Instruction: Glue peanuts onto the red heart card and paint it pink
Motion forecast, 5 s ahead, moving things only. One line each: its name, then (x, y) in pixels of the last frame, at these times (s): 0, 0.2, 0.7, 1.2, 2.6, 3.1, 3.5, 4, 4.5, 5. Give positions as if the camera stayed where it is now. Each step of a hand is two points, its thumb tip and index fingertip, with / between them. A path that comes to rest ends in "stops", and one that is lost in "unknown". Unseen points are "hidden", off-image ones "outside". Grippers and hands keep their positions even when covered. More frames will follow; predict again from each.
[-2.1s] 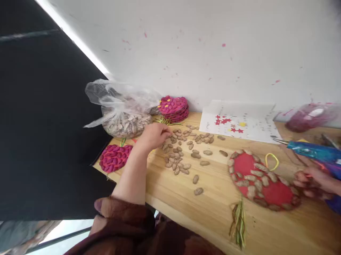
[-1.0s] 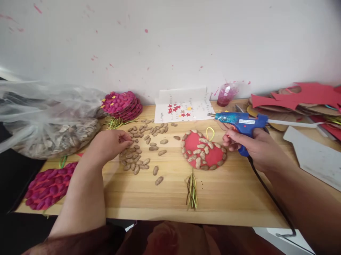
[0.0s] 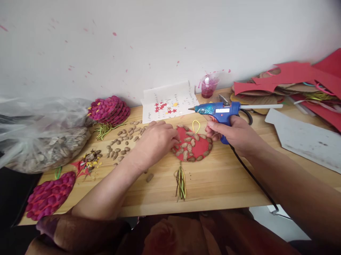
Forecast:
small round peanut: hidden hidden hidden (133, 136) hidden hidden (166, 161) stops
left hand: (175, 139)/(175, 142) (176, 139)/(175, 142) (173, 135)/(173, 138) (149, 131)/(145, 136) (189, 149)/(190, 153) (163, 157)/(165, 162) (149, 152)/(151, 156) (149, 151)/(151, 153) (174, 139)/(176, 142) (186, 147)/(188, 152)

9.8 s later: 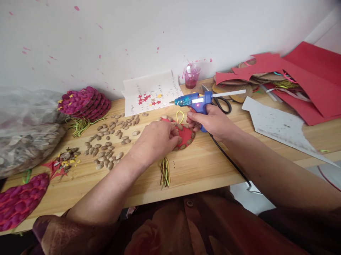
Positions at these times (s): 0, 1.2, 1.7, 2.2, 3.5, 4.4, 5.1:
brown peanut shell: hidden (129, 127) hidden hidden (89, 121) (84, 120) (54, 120)
left hand: (175, 137)/(174, 143) (145, 125)/(140, 131) (86, 116)/(81, 122) (88, 115)/(80, 121) (94, 115)/(84, 120) (86, 113)/(79, 120) (53, 106)/(52, 115)

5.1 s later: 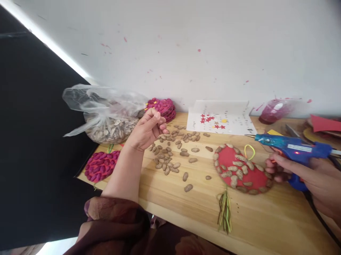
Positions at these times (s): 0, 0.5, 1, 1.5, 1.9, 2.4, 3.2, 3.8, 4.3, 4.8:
blue hot glue gun: (296, 150) (300, 152) (298, 150) (299, 151) (300, 151) (302, 151) (307, 152) stops
brown peanut shell: (159, 123) (199, 151) (203, 159) (208, 168) (211, 188) stops
left hand: (167, 115)/(157, 119) (216, 154)/(210, 156) (252, 183)/(250, 188) (217, 174)/(217, 178) (214, 176)/(202, 179) (185, 127)/(187, 129) (162, 120)/(162, 129) (164, 124)/(161, 133) (166, 135)/(169, 134) (166, 137)/(167, 137)

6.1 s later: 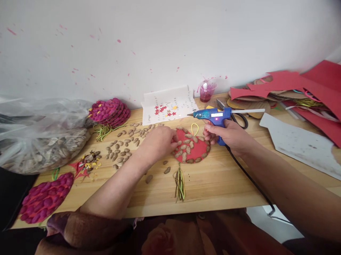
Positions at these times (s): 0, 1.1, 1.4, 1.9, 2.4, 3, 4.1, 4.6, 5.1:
left hand: (175, 143)/(175, 145) (175, 142)/(177, 144) (175, 142)/(177, 144) (173, 141)/(177, 144) (172, 141)/(177, 144) (171, 139)/(176, 141) (114, 123)/(114, 133) (126, 126)/(128, 131) (176, 141)/(175, 142)

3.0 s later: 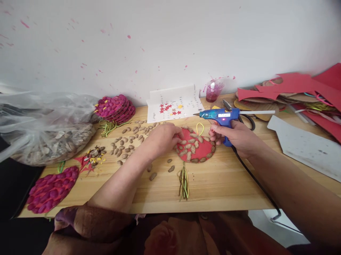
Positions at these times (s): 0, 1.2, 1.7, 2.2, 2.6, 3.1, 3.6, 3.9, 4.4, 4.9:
left hand: (176, 138)/(181, 140) (120, 119)/(120, 129) (131, 123)/(133, 128) (181, 140)/(180, 141) (182, 141)/(180, 142) (183, 138)/(181, 139) (183, 132)/(184, 133) (162, 121)/(163, 123) (135, 119)/(139, 122) (147, 124)/(152, 125)

